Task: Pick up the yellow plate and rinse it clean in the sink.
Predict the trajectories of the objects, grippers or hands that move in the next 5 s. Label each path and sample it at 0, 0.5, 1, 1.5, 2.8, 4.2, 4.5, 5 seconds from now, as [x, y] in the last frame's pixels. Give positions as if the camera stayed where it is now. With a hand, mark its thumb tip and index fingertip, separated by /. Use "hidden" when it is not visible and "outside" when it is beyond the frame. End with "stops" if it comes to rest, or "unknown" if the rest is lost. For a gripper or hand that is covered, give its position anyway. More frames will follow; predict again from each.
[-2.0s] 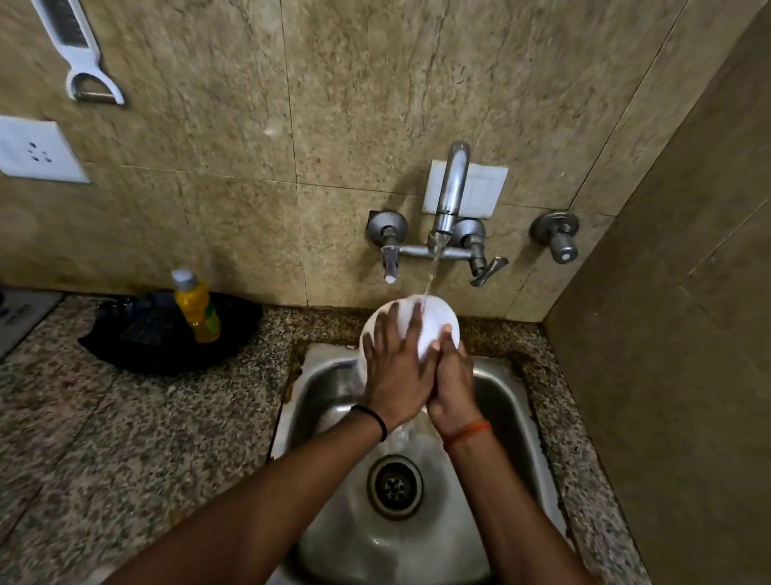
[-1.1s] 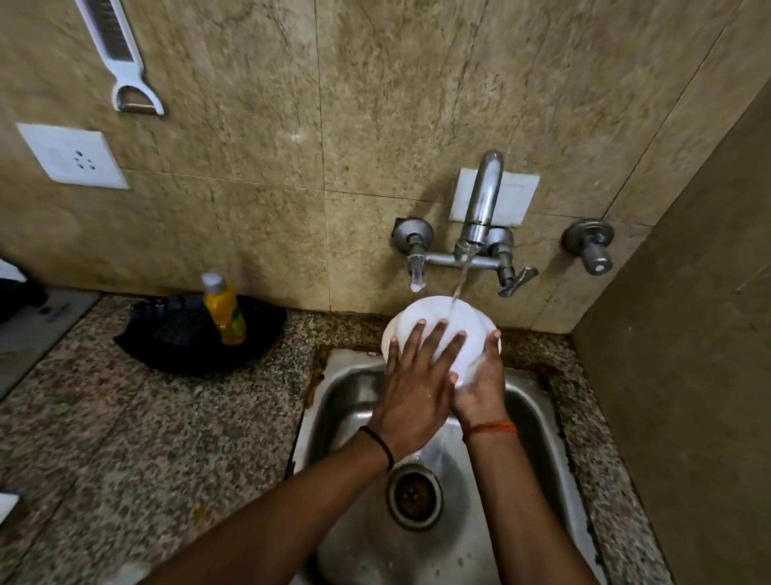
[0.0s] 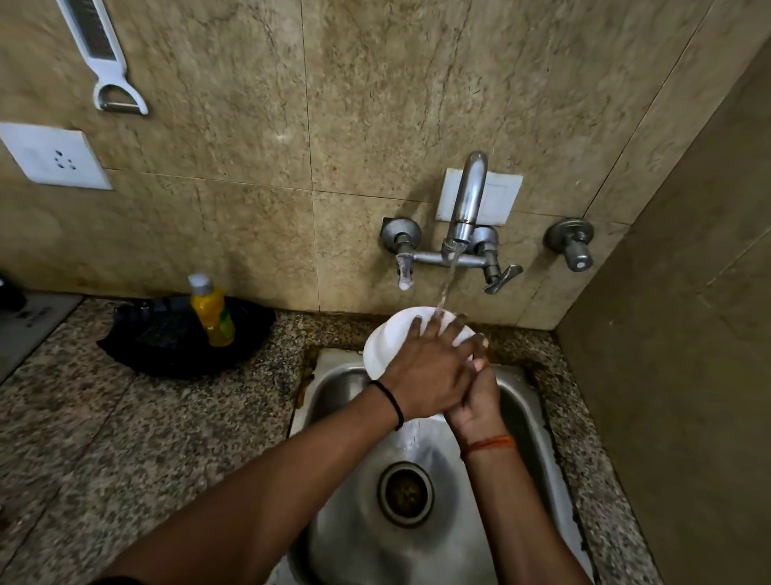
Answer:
yellow-rimmed round plate with white underside: [416, 352] [446, 338] [430, 355] [430, 353] [429, 355] [457, 367] [444, 366] [178, 443]
chrome tap lever handle: [504, 279] [504, 279] [504, 279] [504, 279] [507, 277] [509, 286] [498, 279] [447, 288]
left hand: [474, 365]/[479, 336] [455, 344]/[417, 301] [459, 330]/[468, 306] [421, 326]/[390, 309] [391, 330]/[409, 348] [460, 342]/[484, 327] [415, 351]/[462, 336] [142, 403]/[175, 371]
right hand: [473, 339]/[446, 332] [475, 321]/[448, 312] [470, 327]/[444, 334] [463, 326]/[443, 338] [485, 271]/[467, 305] [497, 276]/[498, 284] [481, 304]/[513, 262] [206, 453]/[210, 404]

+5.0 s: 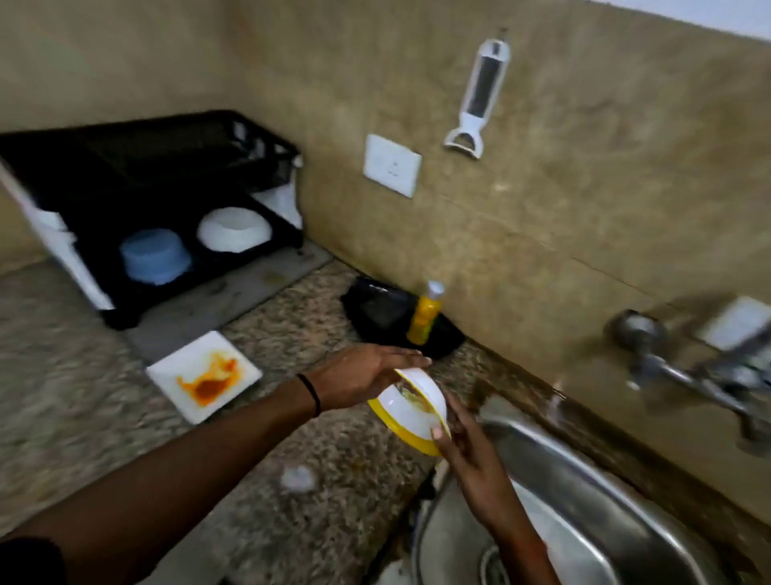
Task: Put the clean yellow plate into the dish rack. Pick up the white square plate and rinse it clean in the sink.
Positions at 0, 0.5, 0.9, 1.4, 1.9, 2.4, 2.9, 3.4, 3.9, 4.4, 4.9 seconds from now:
yellow-rimmed round plate with white underside: [411, 411] [256, 226] [192, 111] [188, 118] [208, 134] [217, 138] [217, 138] [217, 138] hidden hidden hidden
white square plate: [204, 376] [204, 376] [204, 376] [204, 376] [204, 376] [204, 376] [226, 384] [272, 395] [455, 458] [595, 489] [612, 478]
chrome tap lever handle: [757, 432] [757, 432] [757, 432] [757, 432] [757, 432] [757, 432] [757, 432] [757, 432] [757, 432] [757, 432] outside
left hand: [401, 368]/[426, 356] [188, 245]/[182, 194] [107, 199]/[128, 177] [116, 194]/[132, 168] [113, 193]/[129, 165] [113, 206]/[125, 182] [174, 356]/[174, 344] [231, 366]/[232, 369] [423, 429]/[430, 429] [561, 463]/[569, 461] [586, 454]/[585, 450]
right hand: [431, 433]/[439, 395] [303, 223]/[299, 205] [233, 110]/[215, 80] [212, 108]/[201, 96] [243, 155]/[231, 128] [193, 169]/[193, 155] [235, 381]/[256, 374] [304, 392]/[306, 381] [507, 474]/[512, 462] [753, 461]/outside [760, 433]/[760, 445]

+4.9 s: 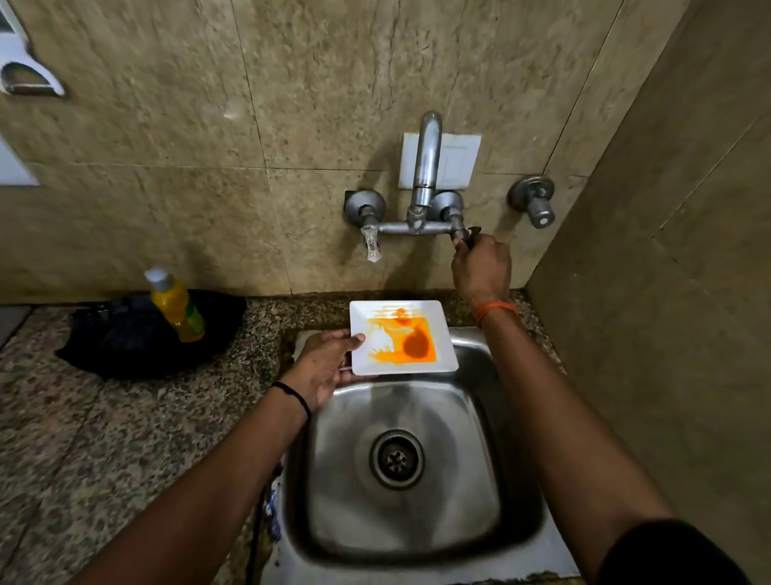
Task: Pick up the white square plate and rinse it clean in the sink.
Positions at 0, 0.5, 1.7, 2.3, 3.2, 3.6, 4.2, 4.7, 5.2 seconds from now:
white square plate: [402, 338] [396, 331] [407, 322] [416, 326] [406, 328] [396, 340] [413, 340] [404, 346] [409, 351]
left hand: [365, 339]/[368, 334] [365, 337]/[366, 331] [377, 328]/[379, 319] [382, 326]/[385, 319] [376, 331]/[379, 323] [364, 341]/[369, 334] [379, 345]/[388, 336] [370, 349]/[379, 341] [374, 350]/[381, 343]
right hand: [458, 238]/[466, 245] [428, 303]/[450, 281] [470, 290]/[450, 287] [468, 216]/[470, 255] [419, 303]/[412, 294] [385, 371]/[404, 331] [382, 377]/[400, 334] [381, 382]/[387, 347] [407, 357]/[422, 329]

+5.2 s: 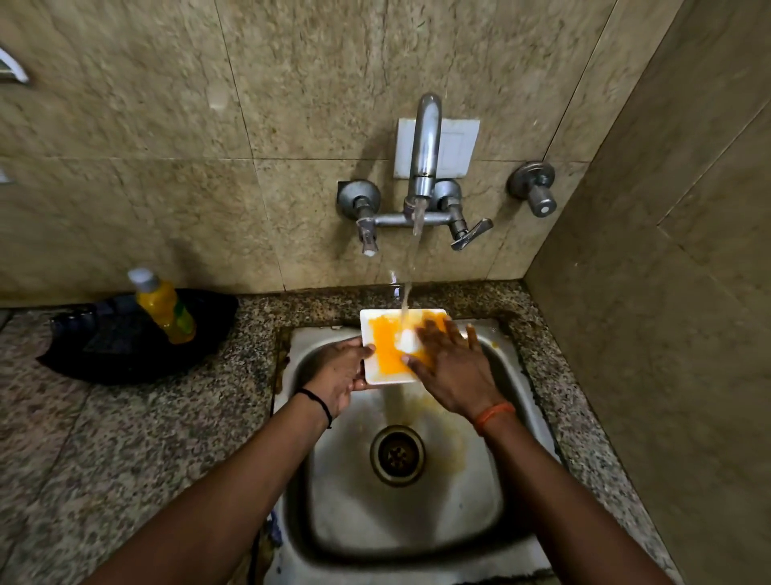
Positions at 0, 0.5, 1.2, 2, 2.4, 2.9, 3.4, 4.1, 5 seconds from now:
white square plate: [407, 346] [410, 342] [396, 337] [402, 328] [386, 314] [405, 335] [380, 320] [409, 328] [402, 326]
left hand: [373, 348]/[380, 341] [373, 346]/[379, 336] [361, 341]/[364, 334] [371, 334]/[370, 326] [341, 332]/[341, 303] [373, 341]/[376, 344] [338, 345]/[341, 314] [370, 334]/[374, 311] [364, 348]/[364, 336]
right hand: [407, 355]/[421, 324] [398, 354]/[397, 324] [425, 347]/[435, 314] [434, 346]/[425, 338] [415, 343]/[415, 327] [450, 331]/[441, 339] [417, 354]/[418, 344] [434, 357]/[431, 349] [443, 341]/[438, 335]

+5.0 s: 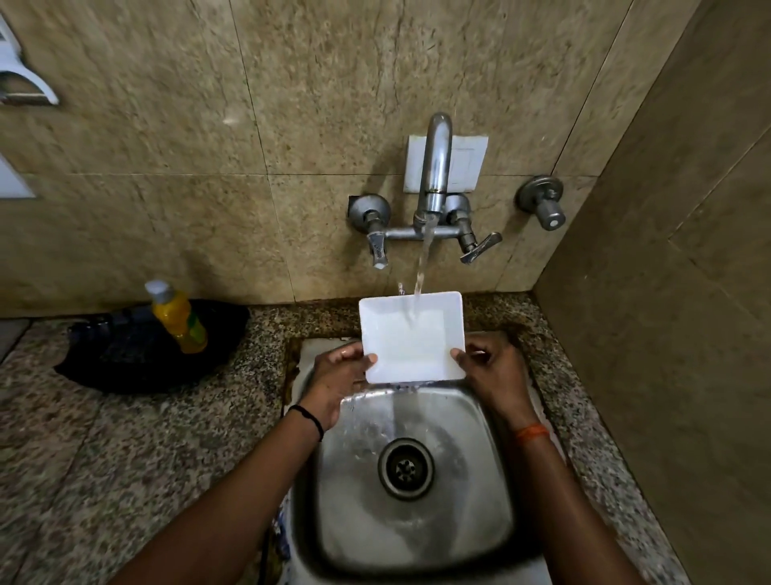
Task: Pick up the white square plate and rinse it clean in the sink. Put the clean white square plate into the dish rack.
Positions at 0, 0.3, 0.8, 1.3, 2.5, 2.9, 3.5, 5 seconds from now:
white square plate: [412, 338] [400, 342] [412, 333] [435, 340] [421, 355] [420, 349] [404, 347] outside
left hand: [374, 359]/[374, 347] [365, 338]/[364, 331] [386, 341]/[383, 330] [428, 319]/[431, 307] [407, 332]/[409, 322] [405, 325]/[414, 319] [376, 327]/[387, 323] outside
right hand: [453, 353]/[449, 347] [432, 368]/[427, 363] [456, 337]/[448, 323] [465, 245]/[455, 254] [451, 252]/[446, 260] [458, 260]/[465, 251] [434, 352]/[429, 343] outside

